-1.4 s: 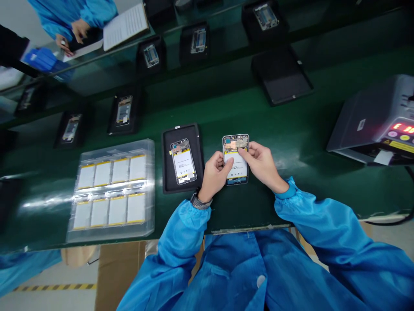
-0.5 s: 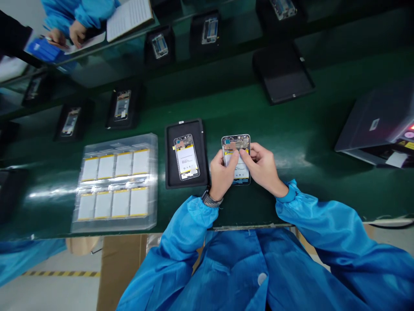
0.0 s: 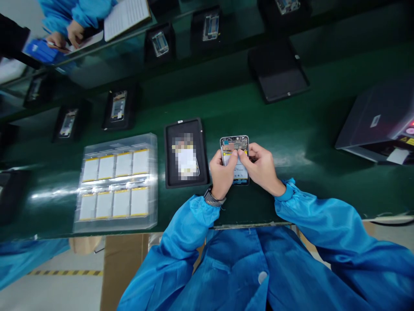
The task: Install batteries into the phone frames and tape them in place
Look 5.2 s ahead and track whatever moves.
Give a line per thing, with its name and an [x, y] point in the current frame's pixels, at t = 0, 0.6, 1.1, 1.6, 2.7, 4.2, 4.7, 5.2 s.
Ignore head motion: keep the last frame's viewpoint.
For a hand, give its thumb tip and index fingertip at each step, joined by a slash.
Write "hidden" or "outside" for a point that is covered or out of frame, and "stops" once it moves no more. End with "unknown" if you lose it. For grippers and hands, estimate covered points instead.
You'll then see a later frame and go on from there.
open phone frame with battery: [235, 160] [246, 159] [250, 154] [247, 156] [239, 155] stops
small piece of white tape: [398, 155] [398, 155] [398, 155] [400, 155] [254, 172] stops
left hand: [237, 151]/[234, 150] [243, 154]/[240, 148] stops
right hand: [238, 152]/[242, 157] [240, 145]/[246, 153] outside [398, 154]/[397, 162] [252, 171]/[255, 174] [251, 170]/[255, 174] [250, 171]/[255, 174] [249, 173]/[263, 164]

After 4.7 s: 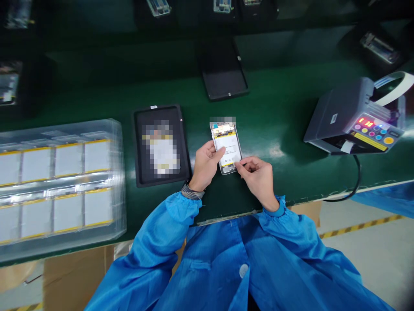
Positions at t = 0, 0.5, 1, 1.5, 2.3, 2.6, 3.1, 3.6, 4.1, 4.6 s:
open phone frame with battery: [226, 146] [228, 146] [225, 146] [221, 139] [197, 64] [196, 64] [193, 65] [154, 66] stops
left hand: [230, 147]/[226, 140] [230, 149]/[227, 140] [227, 148]/[225, 139] [223, 140]/[216, 132] [196, 52]/[189, 55] [202, 71]/[190, 65] [189, 77]/[177, 63] [46, 164]/[41, 164] unknown
right hand: [236, 163]/[239, 166] [235, 165]/[247, 156] [231, 161]/[236, 158] [223, 152]/[227, 149] [254, 117]/[250, 125] [252, 119]/[249, 126] [255, 120]/[250, 125] [248, 123]/[247, 127] [252, 125]/[250, 127] [239, 101]/[237, 110]

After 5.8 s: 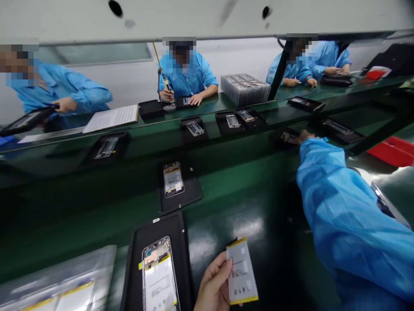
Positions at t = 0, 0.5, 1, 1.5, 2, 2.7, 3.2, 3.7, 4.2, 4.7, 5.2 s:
open phone frame with yellow tab: [290, 138] [273, 156] [250, 179] [219, 212] [217, 229] [223, 234] [225, 243] [226, 246] stops
white battery with yellow edges: [241, 271] [242, 269] [232, 261] [212, 255] [220, 256] [229, 258] [231, 272] [233, 275] [236, 277] stops
left hand: [230, 261]/[229, 247] [233, 259]/[233, 253] [231, 265]/[226, 246] [209, 259]/[202, 244] [215, 254]/[207, 245] [225, 257]/[216, 258] [231, 252]/[227, 245] [230, 251]/[230, 250] [233, 255]/[232, 256] stops

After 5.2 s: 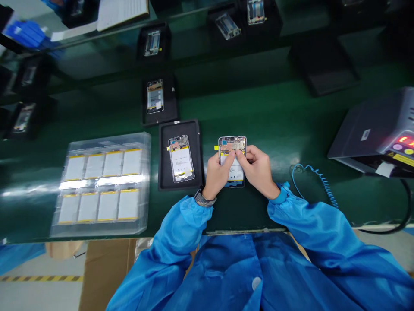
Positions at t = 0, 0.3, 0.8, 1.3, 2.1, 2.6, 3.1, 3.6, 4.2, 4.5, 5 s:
open phone frame with yellow tab: [232, 162] [233, 164] [234, 164] [242, 163] [241, 161] [240, 162] [237, 159] stops
white battery with yellow edges: [234, 168] [234, 171] [235, 170] [242, 165] [241, 162] [240, 164] [238, 162] stops
small piece of white tape: [385, 168] [385, 168] [385, 168] [385, 168] [384, 167] [384, 172] [252, 173] [248, 172] stops
left hand: [234, 152]/[234, 157] [235, 152]/[233, 161] [238, 153]/[234, 161] [247, 161]/[243, 154] [246, 162]/[240, 153] [246, 161]/[241, 153] [244, 159]/[239, 152] stops
right hand: [237, 152]/[242, 159] [236, 153]/[240, 156] [238, 153]/[241, 155] [244, 146]/[252, 153] [390, 167]/[385, 178] [387, 176]/[389, 180] [251, 175]/[256, 180] [247, 174]/[250, 178] stops

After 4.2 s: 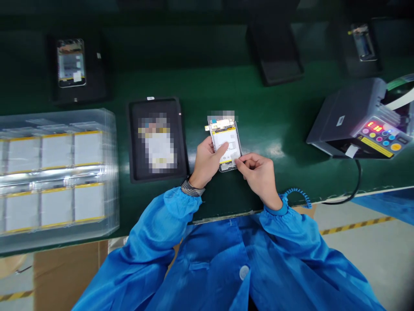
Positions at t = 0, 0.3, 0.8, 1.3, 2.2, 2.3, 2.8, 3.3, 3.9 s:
open phone frame with yellow tab: [226, 143] [226, 144] [225, 143] [225, 143] [208, 137] [207, 137] [218, 120] [223, 60] [225, 67]
white battery with yellow edges: [226, 146] [226, 146] [226, 146] [226, 146] [208, 139] [208, 139] [218, 121] [225, 62] [226, 70]
left hand: [232, 143]/[226, 136] [233, 143]/[226, 136] [233, 143]/[226, 136] [233, 144]/[227, 136] [232, 147]/[218, 130] [232, 147]/[218, 131] [261, 125]/[248, 110] [261, 46]/[255, 52] [187, 41]/[176, 50]
right hand: [236, 160]/[238, 165] [236, 160]/[238, 165] [234, 161]/[239, 165] [233, 160]/[243, 155] [230, 150]/[229, 145] [228, 156]/[229, 145] [254, 134]/[251, 131] [254, 130]/[251, 135] [252, 135]/[249, 138]

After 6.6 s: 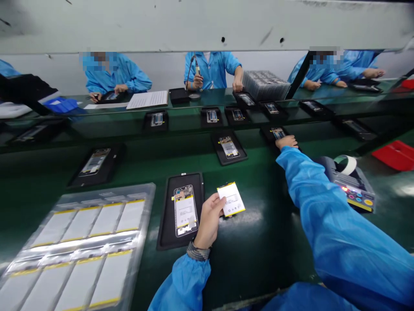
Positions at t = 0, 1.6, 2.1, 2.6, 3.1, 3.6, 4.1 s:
open phone frame with yellow tab: [279, 135] hidden [271, 140] [264, 136] [225, 191] [226, 194] [229, 194]
white battery with yellow edges: [231, 200] [231, 202] [232, 204] [226, 200] [222, 197] [225, 198] [227, 198]
left hand: [230, 198]/[229, 195] [231, 199]/[230, 198] [232, 199]/[232, 198] [226, 199]/[224, 195] [221, 195]/[216, 192] [222, 197]/[217, 195] [222, 196]/[220, 197]

